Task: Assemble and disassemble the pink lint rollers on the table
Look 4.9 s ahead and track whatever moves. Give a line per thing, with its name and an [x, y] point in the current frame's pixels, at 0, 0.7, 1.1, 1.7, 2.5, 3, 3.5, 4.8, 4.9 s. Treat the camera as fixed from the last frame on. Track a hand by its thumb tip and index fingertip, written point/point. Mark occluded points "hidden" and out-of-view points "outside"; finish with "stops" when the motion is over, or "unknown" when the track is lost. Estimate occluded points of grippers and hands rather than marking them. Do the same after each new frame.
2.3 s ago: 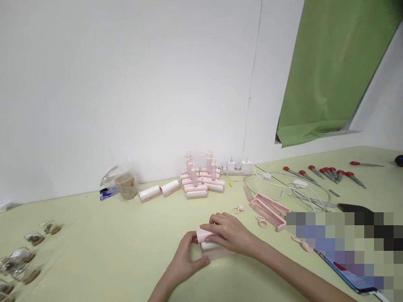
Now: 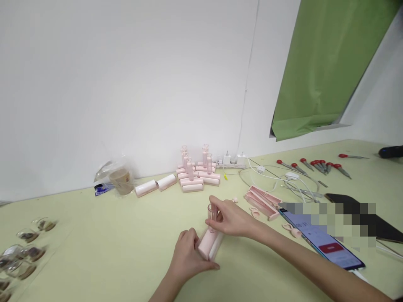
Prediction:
pink lint roller head with white roll: [210, 243] [210, 242] [213, 243] [213, 246] [214, 246] [216, 246] [218, 245] [216, 186] [216, 186]
translucent roller cover: [216, 248] [213, 253] [213, 255] [213, 255] [213, 256] [214, 254] [215, 252] hidden hidden
translucent pink handle tube: [212, 218] [208, 224] [208, 221] [209, 230] [208, 232] hidden hidden [214, 172] [214, 172]
pink heart-shaped handle cap: [234, 200] [231, 199] [219, 192] [207, 209] [207, 211] [206, 208] [207, 213] hidden hidden
white lint roll: [145, 188] [145, 188] [145, 188] [145, 188] [145, 188] [145, 188] [145, 188] [148, 197] [156, 199]
translucent roller cover: [147, 193] [147, 193] [147, 193] [147, 193] [147, 193] [147, 193] [147, 193] [152, 201] [160, 203]
left hand: [217, 269]/[197, 248] [197, 266]/[194, 238] [218, 224]/[207, 204] [220, 225]/[213, 227] [195, 215]/[211, 230] unknown
right hand: [209, 220]/[216, 214] [232, 203]/[229, 202] [218, 197]/[211, 194] [207, 214]/[204, 217] [198, 218]/[188, 212] [194, 219]/[186, 235] [198, 221]/[184, 217] [215, 213]/[211, 208] [210, 214]/[202, 216]

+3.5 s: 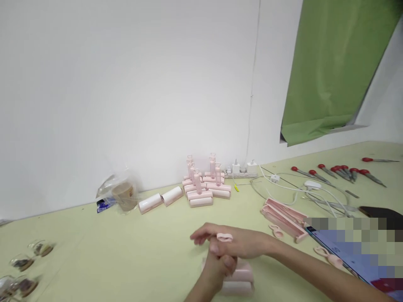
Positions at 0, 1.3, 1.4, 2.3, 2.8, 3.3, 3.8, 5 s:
pink lint roller head with white roll: [237, 276] [225, 198] stops
white lint roll: [150, 202] [153, 213] [163, 216] [219, 232] [233, 220] [226, 221] [227, 234] [215, 212]
translucent roller cover: [151, 207] [156, 218] [166, 223] [224, 235] [201, 219] [202, 231] stops
round pink end cap: hidden hidden hidden hidden [242, 240] [237, 245] [241, 256] [234, 234]
left hand: [226, 250]/[227, 263] [155, 217]/[149, 213] [162, 215]/[160, 217] [227, 216]/[224, 214] [197, 221]/[193, 208] [229, 226]/[222, 223] [209, 213]/[212, 212] [206, 206]/[196, 192]
right hand: [214, 249]/[195, 242] [230, 233]/[224, 225] [224, 233]/[215, 235] [217, 219]/[207, 226] [231, 214]/[221, 215] [226, 220]/[220, 220] [224, 218]/[217, 233] [230, 211]/[222, 215]

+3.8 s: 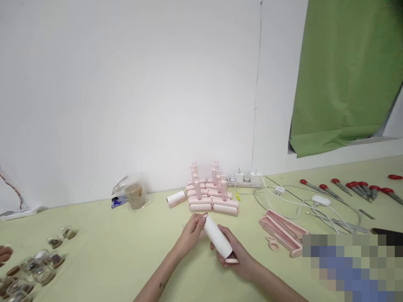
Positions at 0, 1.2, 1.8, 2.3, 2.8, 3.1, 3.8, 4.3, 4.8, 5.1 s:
white lint roll: [218, 237] [208, 215] [213, 219] [219, 226] [218, 225] [218, 229] [231, 257] [215, 263] [215, 270] [217, 269]
round pink end cap: [232, 261] [227, 240] [226, 232] hidden hidden hidden [233, 281] [215, 281] [217, 286] [219, 285]
pink roller housing: [280, 235] [280, 235] [280, 235] [280, 235] [280, 235] [280, 235] [280, 235] [277, 230] [271, 231] [273, 230]
left hand: [204, 216]/[209, 216] [201, 210]/[195, 197] [206, 217]/[201, 200] [215, 234]/[219, 217] [216, 235]/[220, 218] [217, 237]/[223, 221] [213, 220]/[228, 224] [221, 236]/[229, 255] [223, 238]/[232, 257] [223, 238]/[232, 257]
right hand: [218, 223]/[211, 236] [226, 217]/[218, 221] [223, 220]/[218, 216] [225, 217]/[219, 215] [225, 219]/[219, 211] [224, 218]/[218, 211] [231, 283]/[224, 224] [288, 226]/[291, 235] [271, 229]/[281, 240] [274, 224]/[280, 234]

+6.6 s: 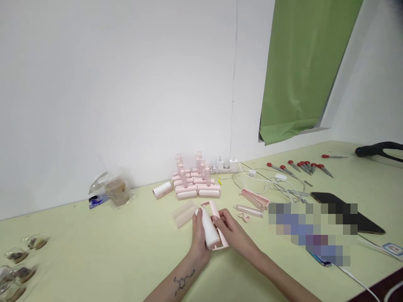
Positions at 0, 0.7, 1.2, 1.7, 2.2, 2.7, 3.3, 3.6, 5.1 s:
white lint roll: [208, 228] [218, 246] [225, 250] [208, 225] [216, 218] [213, 240] [208, 230] [207, 230] [214, 237]
translucent roller cover: [184, 215] [184, 215] [184, 215] [184, 215] [206, 232] [214, 244] [208, 234] [208, 233] [214, 242]
pink roller housing: [217, 224] [224, 261] [227, 270] [219, 228] [215, 208] [207, 232] [205, 221] [204, 221] [209, 227]
translucent pink handle tube: [248, 211] [248, 211] [248, 211] [248, 211] [248, 211] [248, 211] [241, 209] [242, 207] [213, 218]
left hand: [202, 208]/[208, 212] [236, 261]/[229, 236] [241, 275]/[238, 243] [216, 213]/[205, 196] [197, 241]/[196, 224] [206, 248]/[203, 230] [198, 237]/[197, 221] [198, 239]/[191, 215] [207, 237]/[202, 219]
right hand: [214, 216]/[215, 222] [239, 241]/[238, 238] [243, 245]/[242, 252] [221, 228]/[216, 213] [226, 213]/[216, 202] [218, 233]/[207, 227] [241, 213]/[243, 212] [243, 206]/[242, 206] [218, 225]/[219, 223]

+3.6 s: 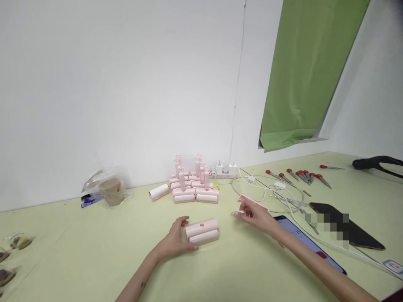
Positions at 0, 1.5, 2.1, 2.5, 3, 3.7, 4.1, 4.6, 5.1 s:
white lint roll: [204, 237] [211, 245] [202, 251] [206, 250] [205, 250] [207, 250] [207, 250] [209, 253] [211, 255]
translucent roller cover: [205, 241] [211, 251] [202, 256] [205, 255] [205, 255] [207, 256] [207, 256] [209, 258] [210, 260]
pink roller housing: [201, 227] [207, 235] [203, 242] [210, 240] [211, 241] [211, 240] [211, 241] [212, 245] [213, 246]
translucent pink handle tube: [241, 214] [212, 225] [199, 222] [205, 229] [204, 229] [204, 226] [204, 231] stops
pink heart-shaped handle cap: hidden hidden [211, 197] [204, 209] [201, 208] [200, 203] [202, 206] stops
left hand: [194, 247]/[188, 220] [204, 244]/[199, 225] [207, 231]/[196, 205] [212, 222]/[211, 216] [208, 228]/[209, 224] [212, 223]/[206, 228] [214, 226]/[207, 227] [199, 205]/[204, 229] [192, 211]/[204, 232]
right hand: [242, 213]/[240, 213] [215, 232]/[217, 231] [204, 193]/[200, 202] [196, 205]/[193, 215] [193, 209]/[190, 221] [193, 201]/[186, 214] [196, 209]/[189, 218] [195, 211]/[188, 217] [192, 216]/[180, 217]

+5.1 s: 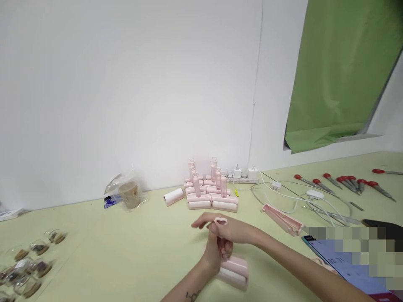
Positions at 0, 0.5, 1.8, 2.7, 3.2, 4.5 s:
white lint roll: [233, 277] hidden [202, 213] stops
pink roller housing: [236, 266] [243, 275] [201, 207] stops
translucent pink handle tube: [222, 247] hidden [199, 194] stops
pink heart-shaped handle cap: [220, 221] [231, 232] hidden hidden hidden hidden
white lint roll: [174, 195] [174, 195] [174, 220] [242, 230] [239, 248] [228, 236]
translucent roller cover: [175, 200] [175, 200] [175, 224] [206, 234] [204, 243] [204, 243]
round pink end cap: hidden hidden hidden [231, 217] [227, 249] [228, 236]
left hand: [209, 223]/[224, 247] [229, 235]/[230, 237] [171, 208]/[168, 205] [200, 242]/[191, 221] [214, 221]/[218, 223] [229, 247]/[238, 233]
right hand: [209, 228]/[196, 229] [214, 242]/[210, 251] [216, 229]/[212, 222] [241, 210]/[233, 217] [229, 222]/[221, 236] [238, 222]/[225, 215]

